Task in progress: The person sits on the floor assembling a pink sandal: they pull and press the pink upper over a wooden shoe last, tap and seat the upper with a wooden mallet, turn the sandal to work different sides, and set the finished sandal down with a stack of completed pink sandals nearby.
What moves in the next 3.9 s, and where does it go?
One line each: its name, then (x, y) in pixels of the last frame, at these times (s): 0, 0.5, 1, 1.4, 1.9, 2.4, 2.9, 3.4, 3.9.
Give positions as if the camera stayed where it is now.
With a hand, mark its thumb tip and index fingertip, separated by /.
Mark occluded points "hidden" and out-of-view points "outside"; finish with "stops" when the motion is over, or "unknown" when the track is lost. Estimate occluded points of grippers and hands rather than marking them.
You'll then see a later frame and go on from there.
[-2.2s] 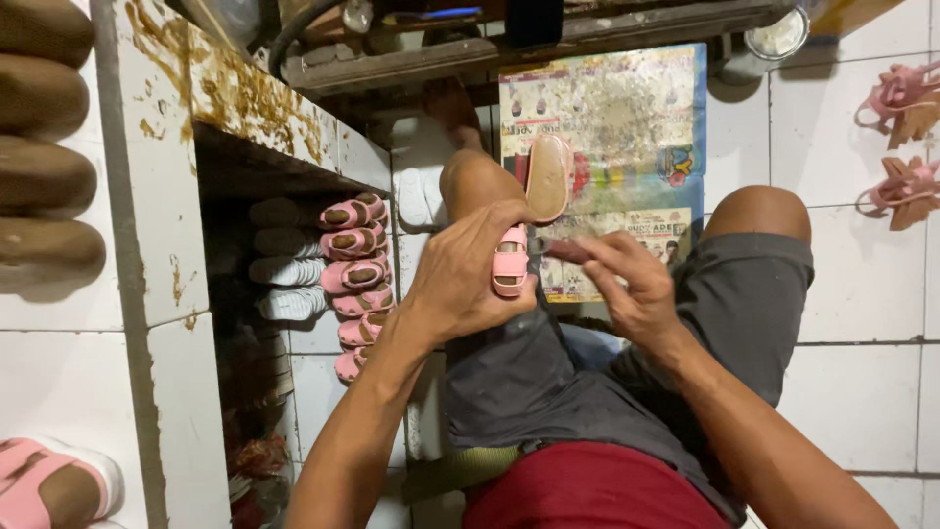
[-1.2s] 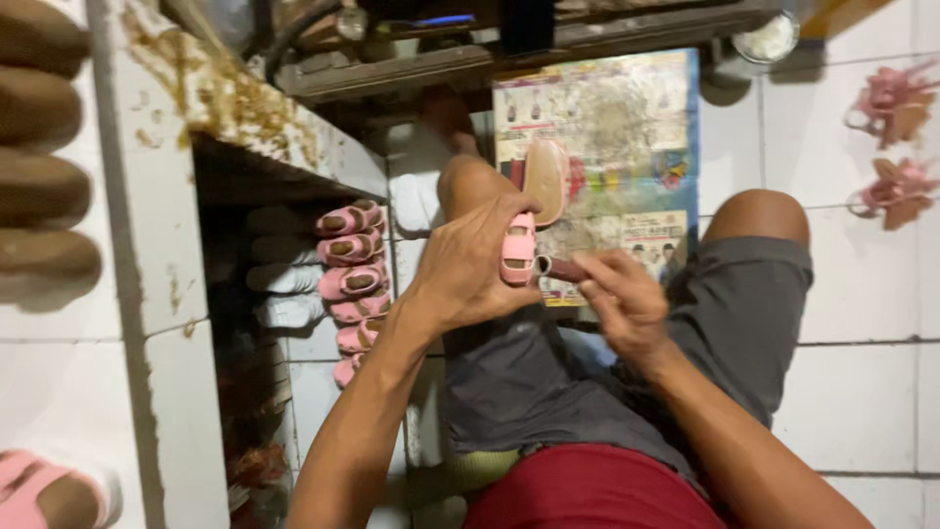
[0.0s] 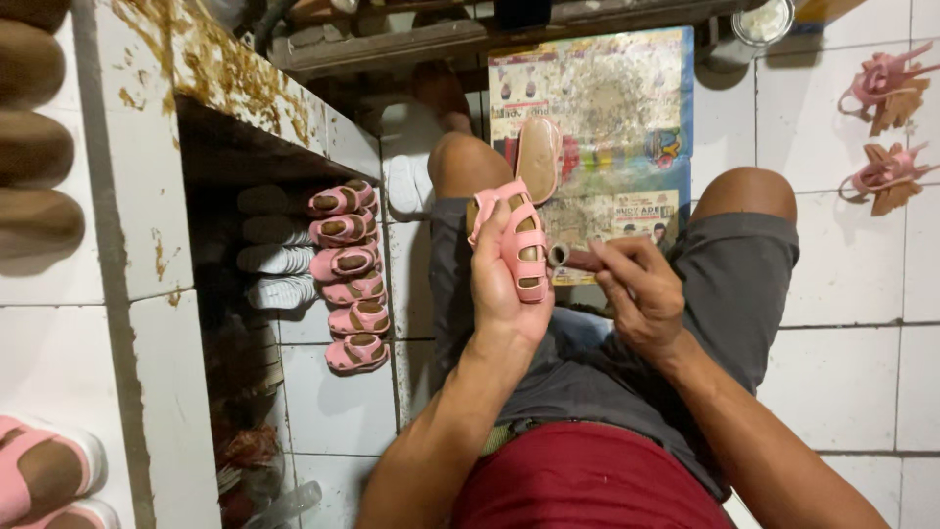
pink sandal on a last: (517, 240) (521, 233) (513, 235) (476, 221) (482, 217) (486, 220) (488, 233) stops
maroon and white tapping tool: (579, 259) (546, 283) (561, 275) (566, 239) (525, 264) (512, 270) (537, 234) (561, 219) (527, 222)
left hand: (500, 204)/(513, 198) (503, 205)/(518, 193) (496, 202)/(517, 190) (457, 188)/(436, 165) (478, 190)/(454, 160) (483, 194)/(460, 162) (486, 200)/(473, 169) (492, 208)/(479, 176) (492, 208)/(478, 177)
right hand: (596, 270)/(591, 242) (576, 289)/(574, 263) (584, 285)/(578, 260) (582, 258)/(574, 227) (557, 270)/(547, 245) (546, 277)/(532, 255) (555, 247)/(539, 220) (584, 234)/(576, 205) (557, 236)/(551, 207)

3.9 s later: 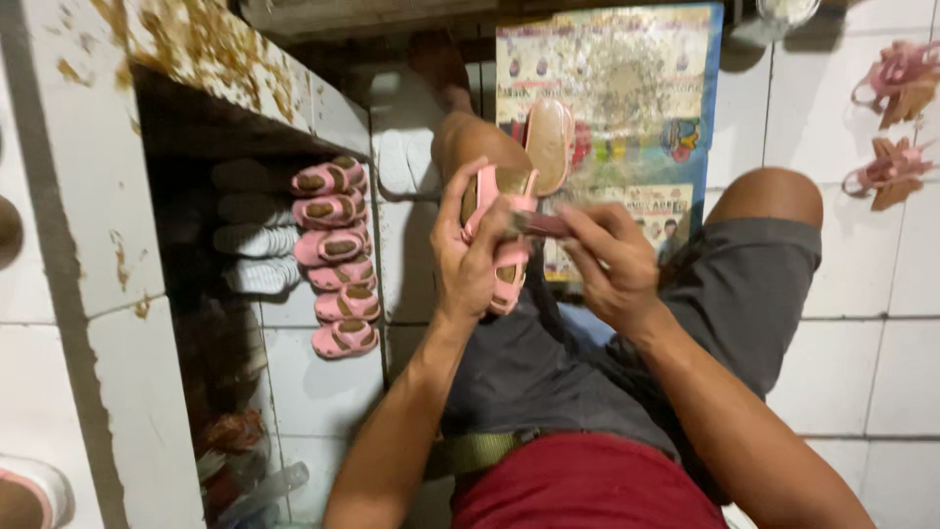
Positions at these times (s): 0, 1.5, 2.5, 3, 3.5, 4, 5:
pink sandal on a last: (502, 235) (476, 231) (335, 275) (327, 273) stops
maroon and white tapping tool: (542, 225) (561, 267) (659, 134) (621, 119) (626, 128) stops
wooden shoe last: outside outside outside outside outside (119, 111) (680, 205)
wooden shoe last: (9, 232) (9, 232) (9, 232) (9, 232) outside (34, 181) (576, 213)
left hand: (501, 205)/(485, 167) (438, 282)/(411, 233) (308, 246)/(288, 255) (304, 211)/(270, 183) outside (141, 274)/(88, 196) (562, 112)/(546, 57)
right hand: (569, 236)/(566, 206) (536, 288)/(517, 244) (610, 130)/(631, 92) (573, 142)/(622, 71) (385, 160)/(369, 110) outside (703, 184)/(690, 141)

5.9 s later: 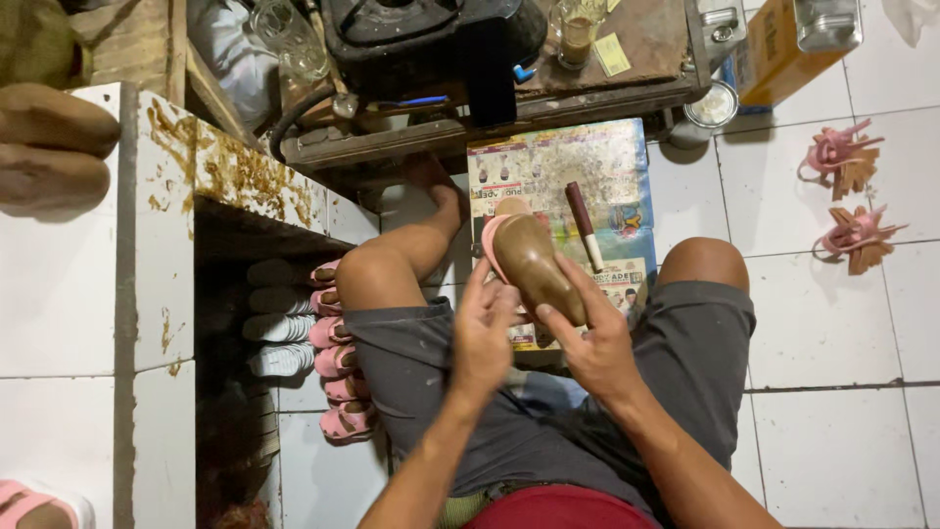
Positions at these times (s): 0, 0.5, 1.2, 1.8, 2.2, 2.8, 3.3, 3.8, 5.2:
wooden shoe last: (538, 269) (575, 295) (630, 384) (624, 317) (647, 313) (695, 289) (740, 341) (783, 312) (540, 198)
pink-edged tan insole: (495, 247) (548, 243) (635, 319) (620, 254) (644, 248) (750, 247) (764, 312) (805, 277) hidden
pink strappy sandal upper: (856, 238) (856, 238) (856, 238) (856, 238) (856, 238) (856, 238) (872, 246) (837, 267) (506, 124)
left hand: (513, 289)/(492, 251) (604, 346)/(540, 243) (638, 453)/(634, 320) (660, 380)/(606, 260) (684, 371)/(621, 254) (757, 302)/(682, 229) (790, 305)/(723, 250) (751, 251)/(678, 201) (561, 243)/(532, 144)
right hand: (548, 309)/(566, 252) (592, 346)/(617, 300) (681, 330)/(598, 310) (665, 354)/(672, 313) (653, 366)/(697, 326) (727, 339)/(774, 284) (842, 200)/outside (872, 185)/(869, 182) (683, 134)/(664, 145)

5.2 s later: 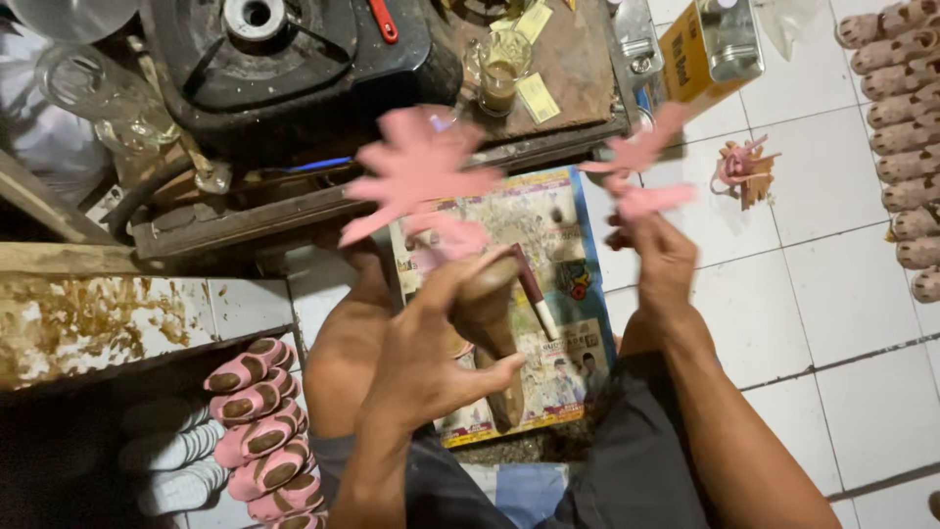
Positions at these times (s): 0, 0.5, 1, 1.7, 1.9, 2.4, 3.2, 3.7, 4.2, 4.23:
wooden shoe last: (485, 301) (546, 335) (603, 413) (582, 453) (454, 496) (560, 513) (523, 499) (479, 446) (445, 398) (441, 397)
pink-edged tan insole: hidden hidden hidden hidden hidden (510, 426) (472, 436) hidden hidden hidden
pink strappy sandal upper: (421, 176) (504, 256) (570, 305) (550, 321) (424, 334) (535, 345) (551, 479) (571, 400) (489, 383) (488, 382)
pink strappy sandal upper: (640, 169) (475, 237) (544, 308) (533, 277) (550, 198) (519, 220) stops
left hand: (519, 360)/(473, 258) (552, 388)/(565, 300) (586, 464)/(632, 387) (575, 513)/(580, 424) outside/(436, 430) outside/(513, 402) outside/(471, 423) (505, 505)/(420, 369) (481, 437)/(429, 366) (475, 435)/(415, 366)
right hand: (630, 203)/(609, 212) (580, 250)/(564, 259) (614, 328)/(605, 317) (567, 257)/(558, 255) (573, 212)/(572, 215) (583, 410)/(525, 397) (552, 465)/(572, 402) (590, 446)/(596, 425) outside/(566, 524) outside/(568, 525)

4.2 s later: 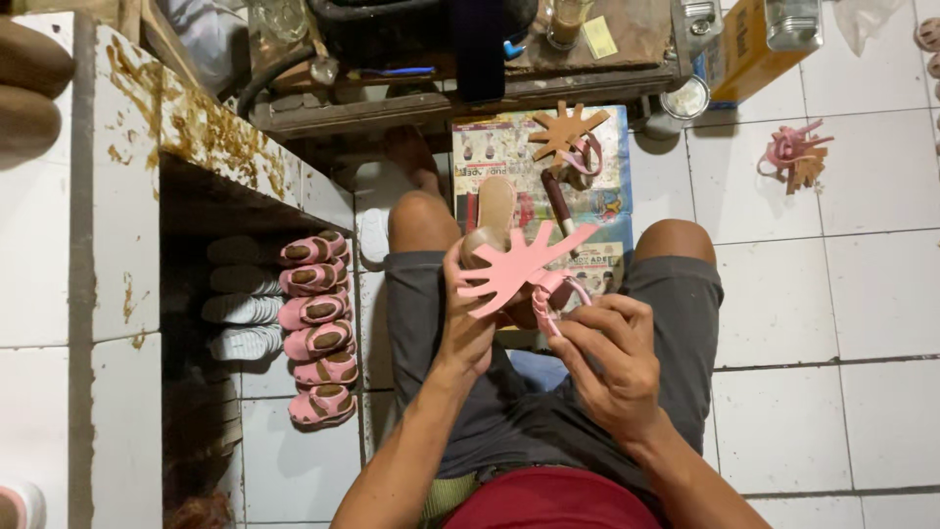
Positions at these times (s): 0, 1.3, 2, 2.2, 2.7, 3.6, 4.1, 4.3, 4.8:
wooden shoe last: (483, 253) (493, 270) (529, 309) (530, 307) (528, 306) (549, 302) (538, 300) (539, 301) (548, 304)
pink strappy sandal upper: (521, 269) (609, 253) (503, 289) (501, 297) (509, 261) (523, 248) (526, 258) (526, 260) (525, 247)
left hand: (507, 277)/(465, 234) (504, 287)/(461, 232) (535, 295)/(535, 247) (523, 299)/(526, 244) (547, 314)/(544, 276) (556, 301)/(548, 266) (548, 314)/(544, 269) (551, 314)/(550, 268) (560, 307)/(558, 280)
right hand: (564, 339)/(572, 328) (631, 305)/(638, 303) (546, 344)/(553, 327) (543, 341)/(552, 326) (546, 338)/(558, 321) (547, 327)/(588, 284) (584, 321)/(575, 300) (591, 306)/(587, 281) (555, 333)/(578, 279)

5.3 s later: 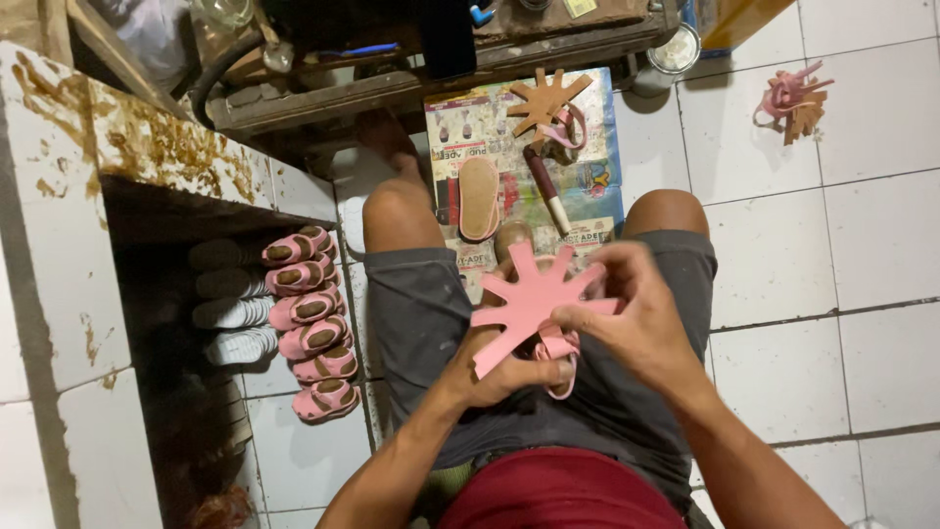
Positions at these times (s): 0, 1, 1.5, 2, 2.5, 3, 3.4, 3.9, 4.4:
wooden shoe last: (538, 335) (543, 430) (544, 468) (536, 460) (545, 478) stops
pink strappy sandal upper: (538, 301) (546, 423) (554, 465) (541, 453) (541, 439) stops
left hand: (563, 372)/(566, 261) (562, 522)/(583, 429) outside/(561, 428) outside/(552, 435) (539, 479)/(526, 420) (530, 470)/(526, 420) stops
right hand: (560, 314)/(590, 262) (563, 440)/(567, 424) (568, 483)/(546, 412) (555, 469)/(539, 416) (552, 459)/(538, 422) (559, 466)/(533, 434) (557, 471)/(528, 433) (559, 467)/(537, 429) (562, 470)/(536, 433)

